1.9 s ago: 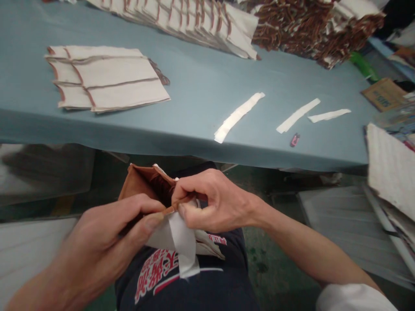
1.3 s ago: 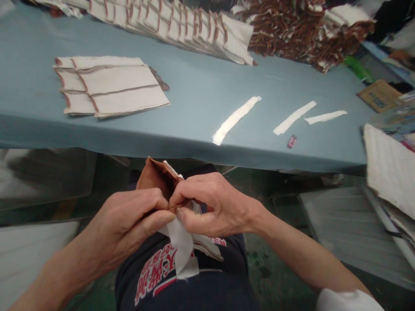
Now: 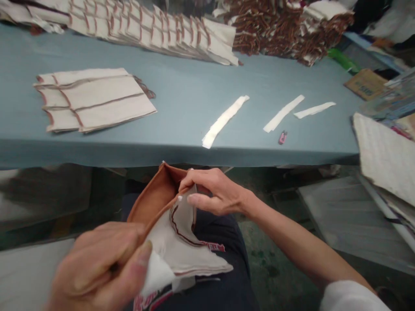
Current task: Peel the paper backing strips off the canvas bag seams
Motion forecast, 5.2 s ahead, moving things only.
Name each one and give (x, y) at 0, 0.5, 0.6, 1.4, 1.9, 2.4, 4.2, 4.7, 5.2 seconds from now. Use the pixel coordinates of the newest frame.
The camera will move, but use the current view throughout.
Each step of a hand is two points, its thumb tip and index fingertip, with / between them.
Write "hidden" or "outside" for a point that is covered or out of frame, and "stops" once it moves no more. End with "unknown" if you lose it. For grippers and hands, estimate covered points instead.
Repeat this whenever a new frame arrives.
cream canvas bag with brown lining: (176, 229) (149, 222) (159, 228) (155, 229) (152, 231) (153, 233) (152, 223) (144, 237) (140, 241)
right hand: (185, 199)/(181, 198) (168, 206)/(168, 212) (165, 210)/(171, 214) (159, 207)/(164, 201) (154, 203)/(168, 201) (151, 211)/(163, 206) (144, 196)/(150, 198) (128, 212)/(142, 208) (140, 216)/(146, 217)

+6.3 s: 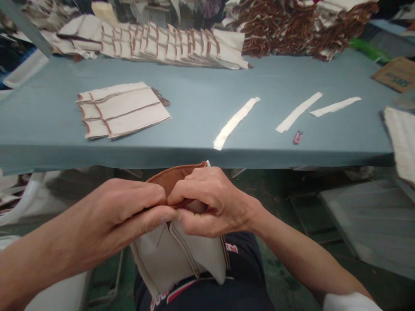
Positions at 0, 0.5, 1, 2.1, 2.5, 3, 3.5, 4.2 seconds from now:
cream canvas bag with brown lining: (180, 232) (186, 225) (179, 224) (179, 222) (180, 222) (179, 226) stops
right hand: (177, 211)/(179, 218) (198, 191)/(199, 195) (194, 196)/(191, 205) (171, 202)/(181, 199) (175, 196)/(179, 198) (172, 196)/(181, 201) (167, 206)/(182, 202) (176, 196)/(178, 203)

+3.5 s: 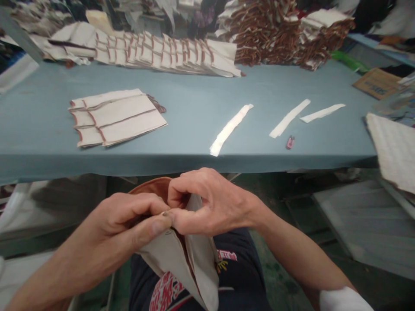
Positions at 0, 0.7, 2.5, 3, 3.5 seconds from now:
cream canvas bag with brown lining: (180, 240) (183, 241) (171, 235) (181, 237) (182, 237)
left hand: (169, 216)/(163, 237) (157, 212)/(158, 227) (137, 228)/(160, 219) unknown
right hand: (168, 219)/(182, 214) (176, 208)/(179, 215) (175, 221)/(169, 226) (183, 216)/(180, 226) (169, 213)/(182, 222)

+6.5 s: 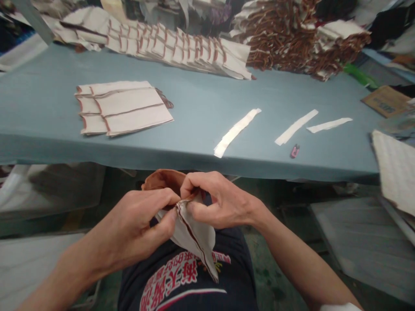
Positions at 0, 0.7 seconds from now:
left hand: (172, 208)/(178, 219) (165, 218)/(169, 236)
right hand: (193, 209)/(190, 206) (171, 236)/(184, 215)

